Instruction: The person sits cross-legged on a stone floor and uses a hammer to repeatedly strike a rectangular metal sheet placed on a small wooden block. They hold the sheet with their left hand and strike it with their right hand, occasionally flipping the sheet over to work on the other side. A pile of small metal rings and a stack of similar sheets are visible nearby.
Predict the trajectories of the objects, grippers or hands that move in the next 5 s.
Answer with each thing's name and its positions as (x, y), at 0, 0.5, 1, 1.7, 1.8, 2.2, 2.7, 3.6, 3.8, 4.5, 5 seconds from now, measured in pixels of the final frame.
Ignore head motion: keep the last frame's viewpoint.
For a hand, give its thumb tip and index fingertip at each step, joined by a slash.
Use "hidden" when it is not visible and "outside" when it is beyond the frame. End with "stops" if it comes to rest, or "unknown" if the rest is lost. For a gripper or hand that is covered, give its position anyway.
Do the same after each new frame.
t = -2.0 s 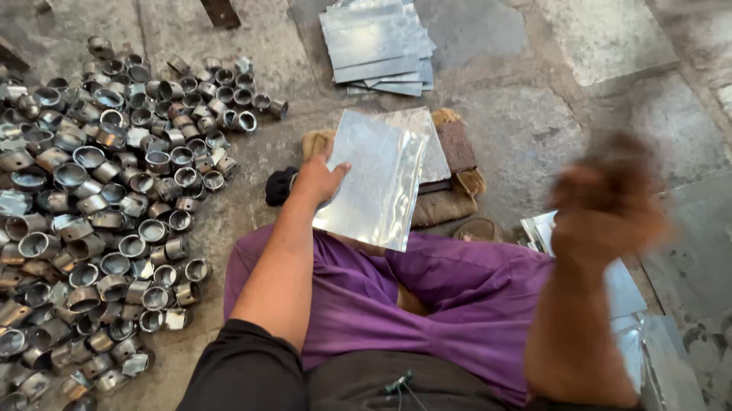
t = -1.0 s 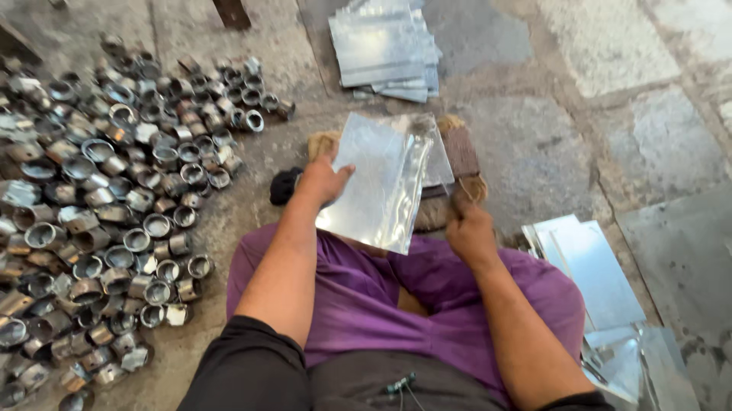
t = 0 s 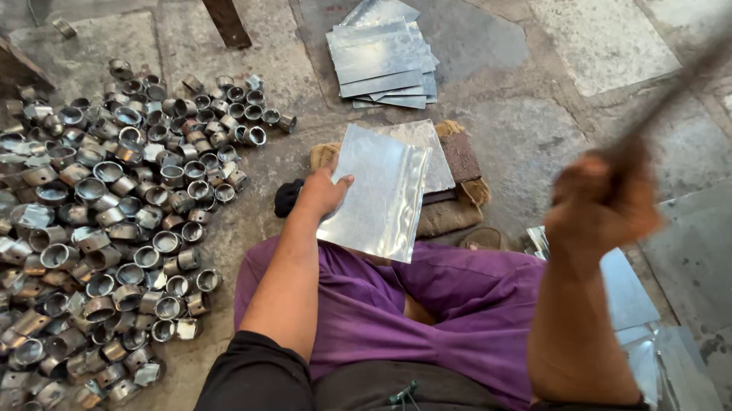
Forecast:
rectangular shiny metal sheet: (375, 193) (373, 191) (374, 193) (372, 194) (372, 196) (371, 191) (372, 192) (371, 189) (373, 185) (374, 180) (372, 174)
dark-handled hammer: (669, 97) (456, 131) (441, 155) (490, 129) (513, 117) (439, 146) (445, 152) (560, 131) (449, 165) (439, 165) (423, 177)
left hand: (351, 179)/(334, 154) (349, 179)/(333, 153) (349, 180)/(332, 154) (347, 179)/(336, 155) (347, 180)/(334, 148) (347, 177)/(333, 146) (345, 176)/(333, 148) (344, 172)/(339, 153) (343, 170)/(340, 151) (341, 162)/(337, 159) (336, 160)/(332, 157)
right hand: (577, 169)/(583, 149) (469, 187)/(478, 169) (451, 195)/(459, 180) (472, 190)/(473, 177) (487, 179)/(498, 155) (445, 177)/(453, 162) (446, 184)/(459, 164) (503, 188)/(509, 173) (453, 199)/(459, 182) (449, 203)/(459, 185) (434, 211)/(444, 196)

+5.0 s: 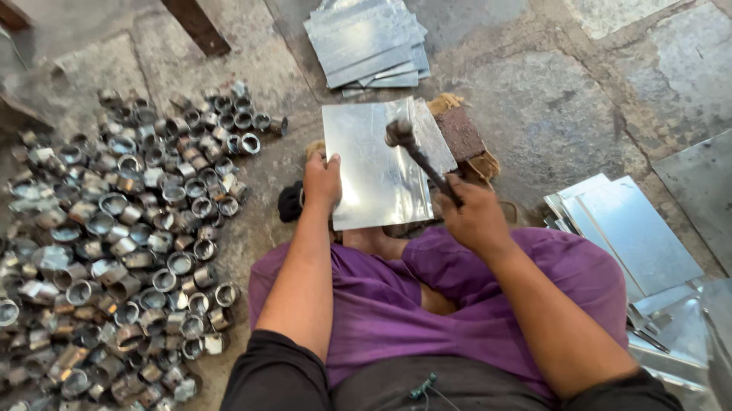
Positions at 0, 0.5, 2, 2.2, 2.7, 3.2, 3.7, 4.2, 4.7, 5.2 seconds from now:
rectangular shiny metal sheet: (375, 164) (370, 157) (353, 147) (348, 146) (351, 142) (356, 141) (355, 138) (348, 135) stops
dark-handled hammer: (423, 162) (420, 177) (454, 181) (427, 185) (430, 192) (430, 194) (452, 182) (721, 227) (516, 130) (469, 161)
left hand: (336, 156)/(332, 153) (331, 153)/(329, 149) (313, 150)/(311, 148) (311, 149)/(308, 148) (330, 156)/(314, 140) (337, 159)/(320, 127) (336, 151)/(326, 138) (328, 150)/(317, 124) stops
right hand: (439, 196)/(447, 178) (443, 198)/(447, 179) (456, 214)/(462, 187) (446, 219)/(450, 194) (448, 230)/(454, 215) (436, 220)/(442, 208) (457, 207)/(464, 193) outside/(675, 222) (511, 179)/(510, 161) (475, 195)/(477, 185)

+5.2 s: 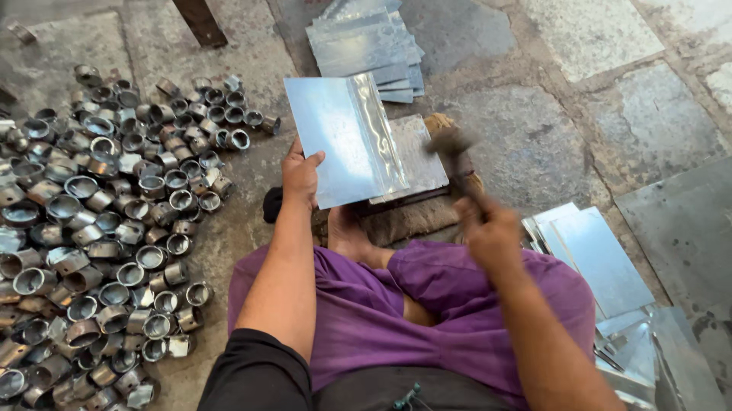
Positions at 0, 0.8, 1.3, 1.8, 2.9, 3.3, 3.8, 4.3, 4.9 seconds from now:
rectangular shiny metal sheet: (347, 139) (352, 143) (352, 143) (352, 144) (356, 144) (356, 151) stops
dark-handled hammer: (463, 175) (661, 172) (530, 139) (459, 165) (433, 185) (685, 228) (614, 121) (483, 138) (490, 132)
left hand: (323, 153)/(316, 127) (327, 156)/(322, 133) (327, 156)/(324, 135) (327, 155)/(323, 133) (328, 156)/(325, 134) (330, 160)/(328, 138) (330, 161)/(328, 141) stops
right hand: (466, 207)/(468, 198) (593, 219)/(590, 184) (519, 194)/(519, 170) (462, 197)/(470, 183) (451, 204)/(455, 197) (631, 228)/(650, 190) (562, 180)/(569, 152) (483, 185)/(493, 165) (500, 183)/(507, 160)

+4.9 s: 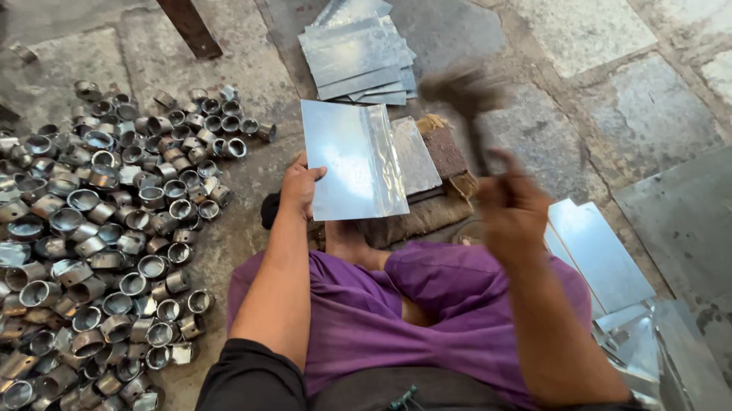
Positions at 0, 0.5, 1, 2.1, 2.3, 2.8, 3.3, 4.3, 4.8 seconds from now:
rectangular shiny metal sheet: (352, 161) (357, 165) (360, 161) (358, 164) (357, 166) (359, 166) (360, 167) (358, 173) (369, 178)
dark-handled hammer: (476, 135) (428, 186) (451, 182) (630, 208) (434, 176) (452, 177) (633, 208) (481, 122) (447, 172)
left hand: (326, 168)/(327, 152) (330, 169)/(331, 151) (330, 169)/(331, 152) (329, 172)/(331, 153) (329, 173)/(329, 154) (330, 173)/(331, 155) (331, 174)/(333, 154) (330, 178)/(333, 162) (340, 182)/(343, 164)
right hand: (487, 184)/(494, 162) (442, 210)/(454, 184) (464, 223)/(463, 198) (528, 208)/(541, 178) (445, 200)/(453, 184) (462, 205)/(467, 187) (533, 211)/(544, 180) (486, 177)/(493, 155) (458, 199)/(465, 185)

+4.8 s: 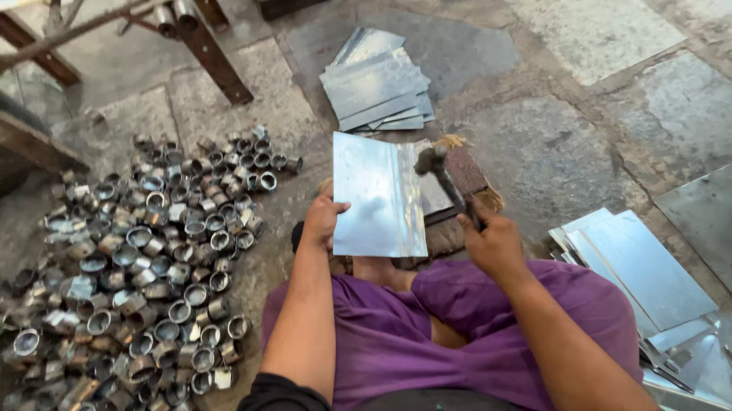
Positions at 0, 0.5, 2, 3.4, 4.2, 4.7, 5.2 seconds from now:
dark-handled hammer: (450, 187) (478, 196) (485, 131) (613, 160) (458, 181) (633, 199) (662, 131)
left hand: (349, 202)/(351, 184) (347, 196)/(347, 170) (340, 197)/(341, 170) (345, 199)/(346, 174) stops
right hand: (463, 214)/(469, 199) (484, 219)/(484, 210) (493, 184)/(506, 160) (540, 208)/(553, 182) (473, 211)/(476, 201) (504, 218)/(515, 189) (570, 193)/(577, 163)

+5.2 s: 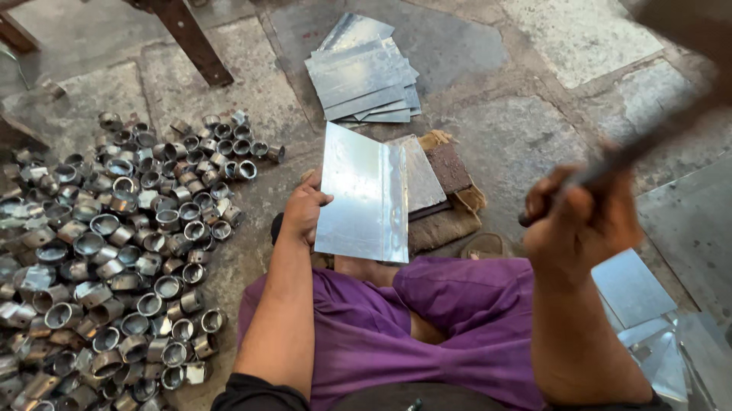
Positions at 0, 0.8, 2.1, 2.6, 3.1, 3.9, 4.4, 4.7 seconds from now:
dark-handled hammer: (652, 137) (457, 167) (433, 170) (489, 162) (602, 134) (432, 165) (431, 161) (434, 156)
left hand: (332, 197)/(335, 166) (335, 193)/(338, 166) (334, 196)/(336, 167) (337, 195)/(341, 168) (336, 197)/(340, 170) (337, 199)/(343, 180) (338, 198)/(342, 171) (337, 200)/(341, 169)
right hand: (560, 196)/(568, 166) (461, 199)/(463, 185) (452, 190)/(461, 180) (472, 191)/(482, 180) (521, 184)/(524, 159) (448, 186)/(456, 172) (447, 185)/(452, 173) (446, 188)/(451, 181)

